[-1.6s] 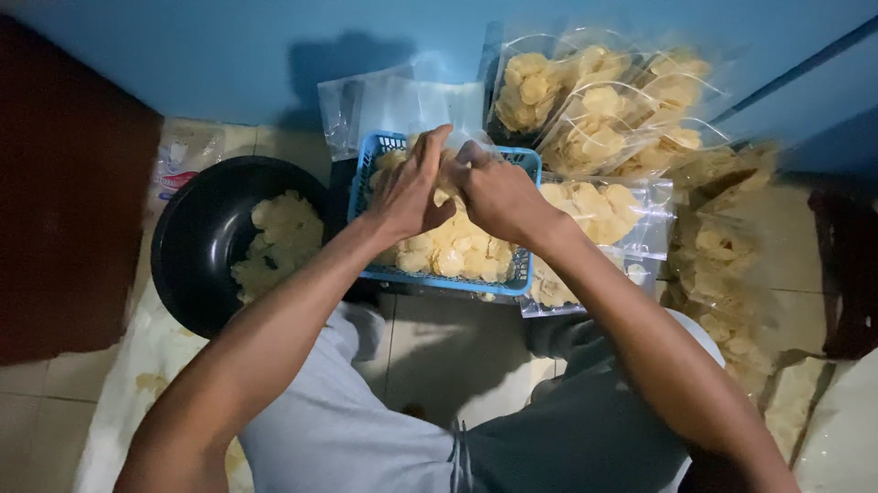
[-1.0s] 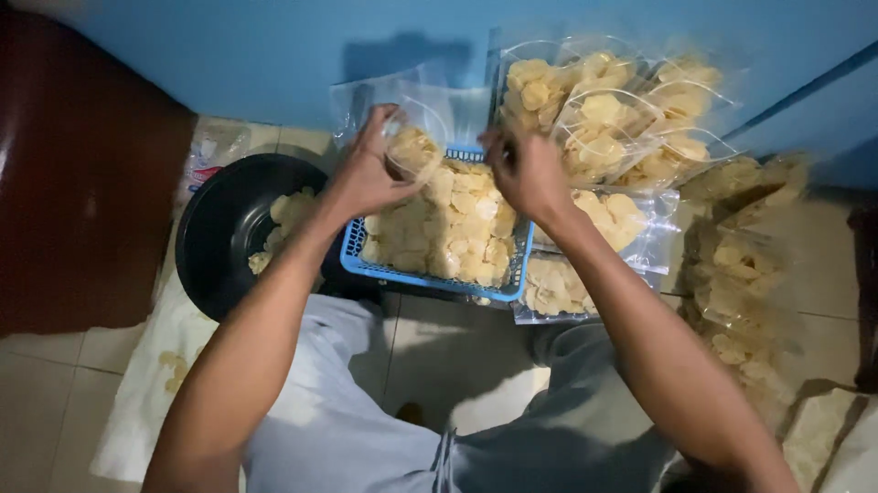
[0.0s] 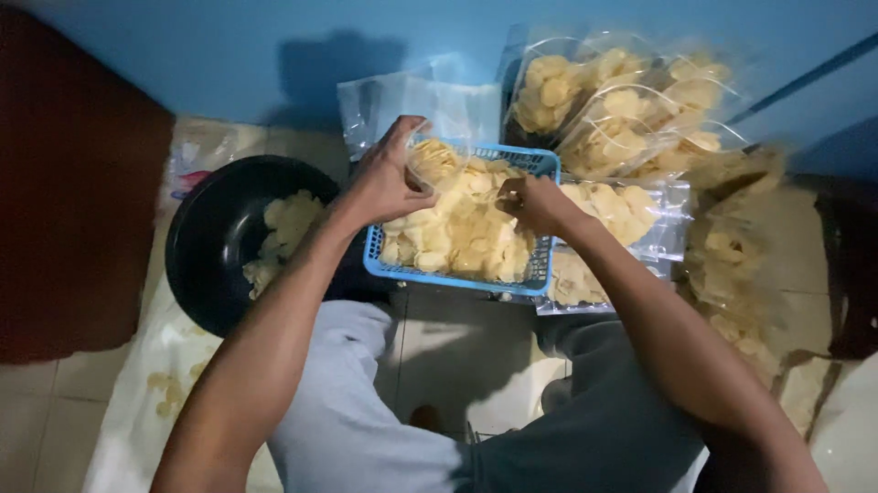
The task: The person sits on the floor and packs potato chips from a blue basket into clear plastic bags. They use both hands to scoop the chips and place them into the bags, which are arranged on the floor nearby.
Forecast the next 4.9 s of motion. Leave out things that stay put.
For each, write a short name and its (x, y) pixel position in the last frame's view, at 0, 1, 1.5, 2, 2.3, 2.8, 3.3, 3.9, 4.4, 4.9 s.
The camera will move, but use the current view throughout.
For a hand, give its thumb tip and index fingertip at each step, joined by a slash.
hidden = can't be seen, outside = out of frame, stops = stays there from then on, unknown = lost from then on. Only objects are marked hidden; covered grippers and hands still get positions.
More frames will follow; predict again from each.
clear plastic bag of chips: (436, 162) (459, 174) (452, 175) (455, 174) (455, 173) (453, 172) (455, 173) (452, 172) (455, 174) (466, 183)
handful of potato chips: hidden hidden hidden hidden hidden hidden hidden hidden (500, 208) (493, 175)
left hand: (432, 197)/(432, 128) (458, 211)/(458, 144) (443, 211)/(444, 148) (447, 206)/(450, 143) (446, 206)/(448, 142) (447, 206)/(448, 143) (447, 207)/(450, 142) (442, 207)/(445, 144) (446, 209)/(447, 144) (455, 221)/(461, 158)
right hand: (502, 206)/(499, 197) (503, 209)/(500, 207) (507, 201)/(508, 197) (498, 219)/(491, 211) (506, 203)/(502, 192) (498, 237)/(494, 229) (499, 240)/(488, 230) (479, 258)/(479, 251) (499, 215)/(489, 205) (515, 178)/(509, 173)

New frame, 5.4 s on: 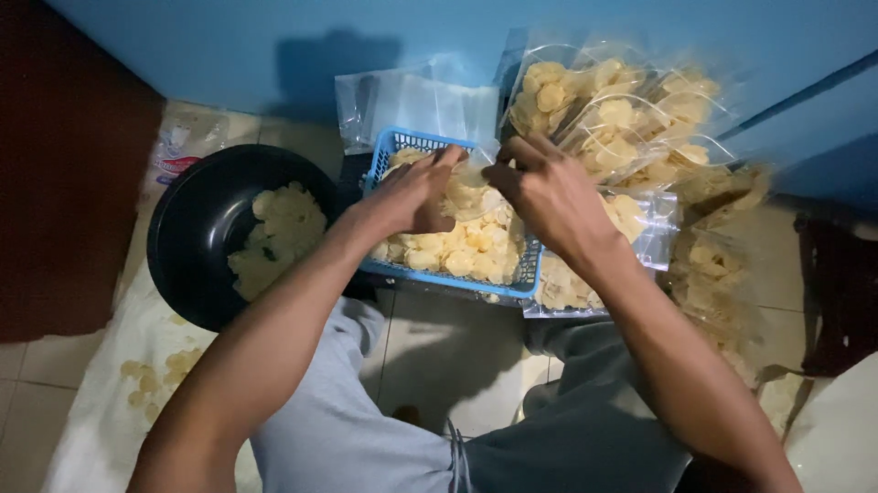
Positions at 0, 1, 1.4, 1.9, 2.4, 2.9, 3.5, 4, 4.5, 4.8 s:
clear plastic bag of chips: (468, 189) (460, 202) (467, 204) (480, 191) (451, 157) (442, 150) stops
left hand: (449, 231)/(462, 167) (450, 231)/(464, 162) (458, 229)/(472, 166) (462, 224)/(478, 161) (446, 188)/(439, 124) (438, 182)/(428, 114) (441, 182)/(432, 111) (432, 178)/(420, 108) (446, 182)/(430, 117) (442, 183)/(427, 117)
right hand: (499, 182)/(506, 188) (487, 194)/(484, 203) (486, 197)/(491, 202) (502, 214)/(494, 210) (520, 192)/(522, 190) (485, 235)/(473, 237) (457, 183)/(470, 167) (490, 224)/(487, 227) (511, 195)/(501, 190) (518, 193)/(523, 195)

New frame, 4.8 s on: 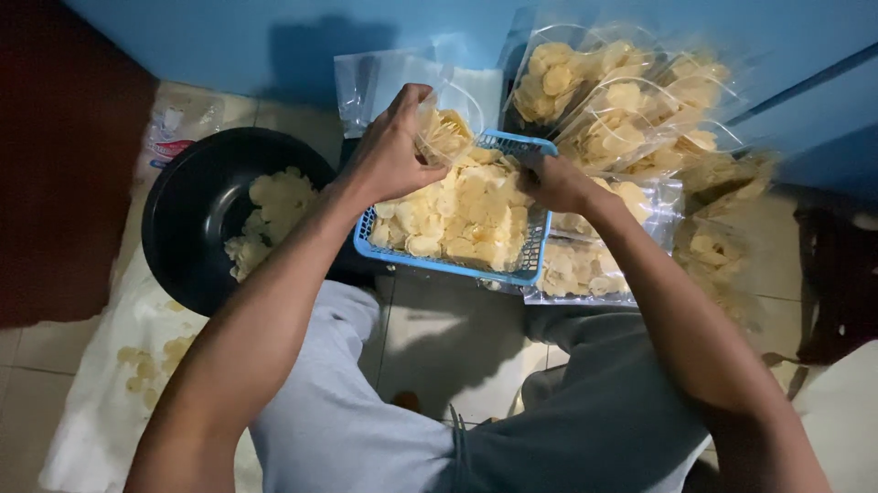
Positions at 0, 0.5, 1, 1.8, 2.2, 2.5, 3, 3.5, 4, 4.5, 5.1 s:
clear plastic bag of chips: (446, 131) (454, 139) (451, 139) (451, 140) (451, 139) (452, 145) (466, 162) (476, 171) (476, 170) (456, 129) (452, 120)
handful of potato chips: hidden hidden hidden hidden hidden (502, 151) (488, 147) (482, 162) hidden hidden hidden
left hand: (449, 167)/(434, 99) (457, 177)/(448, 105) (447, 176)/(437, 106) (450, 174)/(444, 107) (453, 175)/(445, 109) (445, 181)/(444, 108) (452, 190)/(460, 117) (453, 200)/(462, 140) (471, 206)/(472, 126) (461, 172)/(438, 71) (459, 159)/(440, 65)
right hand: (523, 180)/(529, 181) (487, 182)/(483, 190) (517, 167)/(522, 169) (498, 198)/(496, 190) (491, 193)/(489, 181) (511, 166)/(507, 152) (506, 146)/(517, 136) (486, 149)/(495, 156) (476, 157)/(476, 151) (549, 130)/(535, 129) (447, 222)/(461, 168)

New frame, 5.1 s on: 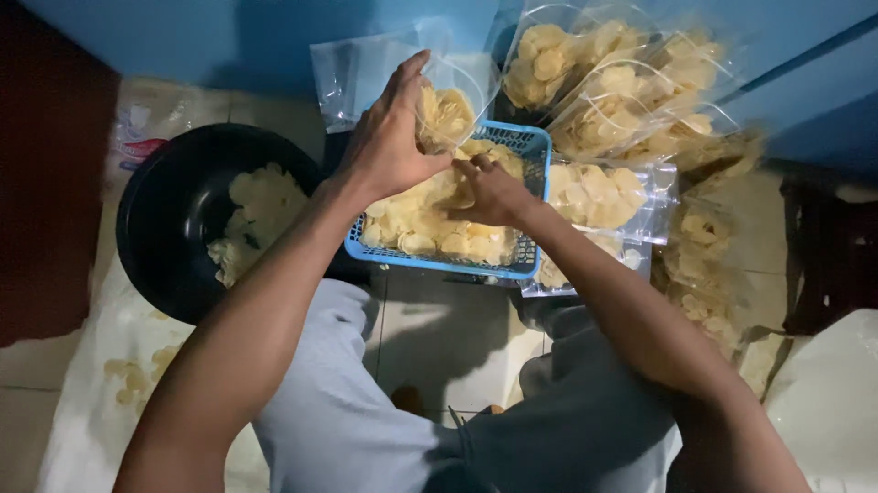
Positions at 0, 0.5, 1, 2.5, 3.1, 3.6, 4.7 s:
clear plastic bag of chips: (444, 114) (438, 112) (448, 119) (428, 127) (429, 129) (433, 132) (437, 136)
left hand: (453, 154)/(429, 55) (449, 151)/(421, 50) (453, 160)/(434, 57) (432, 166)/(416, 66) (433, 166)/(419, 68) (437, 168)/(423, 71) (437, 173)/(432, 77)
right hand: (441, 217)/(452, 160) (461, 202)/(457, 181) (523, 180)/(506, 174) (480, 213)/(479, 209) (500, 187)/(505, 190) (508, 216)/(499, 220) (518, 216)/(520, 208)

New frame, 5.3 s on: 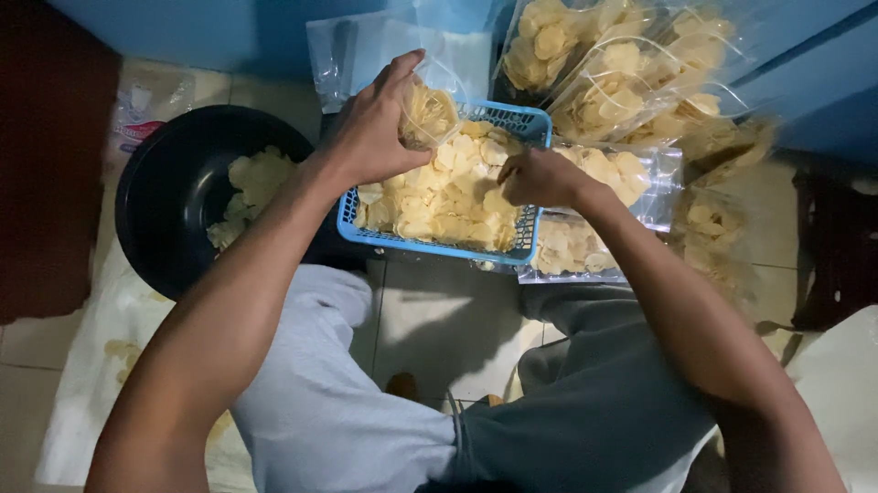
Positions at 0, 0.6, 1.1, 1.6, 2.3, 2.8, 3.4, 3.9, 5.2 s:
clear plastic bag of chips: (429, 115) (432, 117) (455, 136) (472, 140) (483, 155) (488, 155) (490, 151) (494, 144) (558, 153)
handful of potato chips: hidden hidden (487, 171) (543, 103) (488, 145) (492, 147) hidden hidden hidden
left hand: (434, 155)/(424, 51) (433, 159)/(428, 56) (440, 183)/(445, 77) (453, 184)/(470, 87) (468, 192)/(493, 102) (469, 192)/(492, 105) (473, 186)/(494, 99) (480, 179)/(484, 84) (459, 201)/(474, 82)
right hand: (516, 189)/(496, 189) (493, 210)/(478, 202) (489, 182)/(486, 159) (541, 128)/(551, 101) (503, 141)/(508, 145) (504, 148)/(505, 149) (503, 141)/(507, 144) (504, 128)/(510, 124) (608, 121)/(593, 134)

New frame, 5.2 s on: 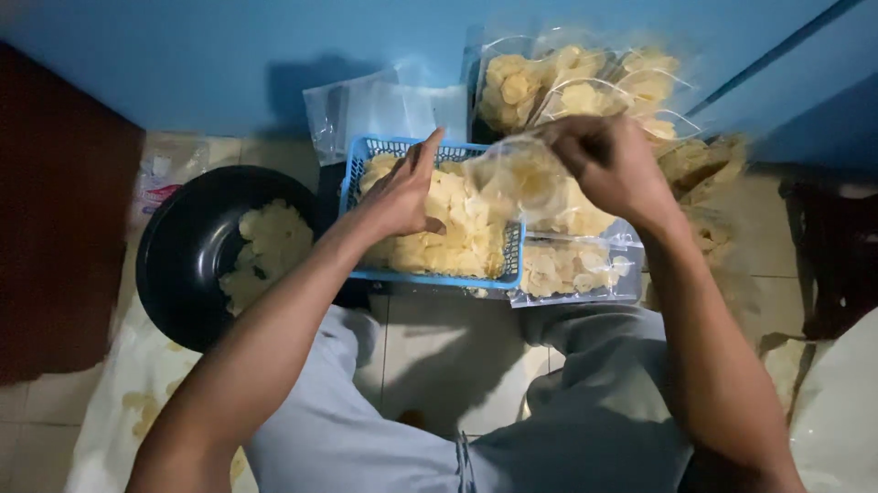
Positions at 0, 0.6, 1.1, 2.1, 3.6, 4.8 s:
clear plastic bag of chips: (519, 181) (482, 160) (489, 189) (492, 180) (492, 192) (483, 210)
left hand: (443, 232)/(444, 126) (476, 199)/(444, 97) (456, 225)/(475, 153) (458, 213)/(480, 140) (456, 211)/(479, 140) (470, 242)/(475, 164)
right hand: (557, 150)/(546, 162) (528, 121)/(510, 129) (505, 169)/(530, 169) (505, 187)/(521, 172) (475, 181)/(503, 164) (492, 198)/(506, 187)

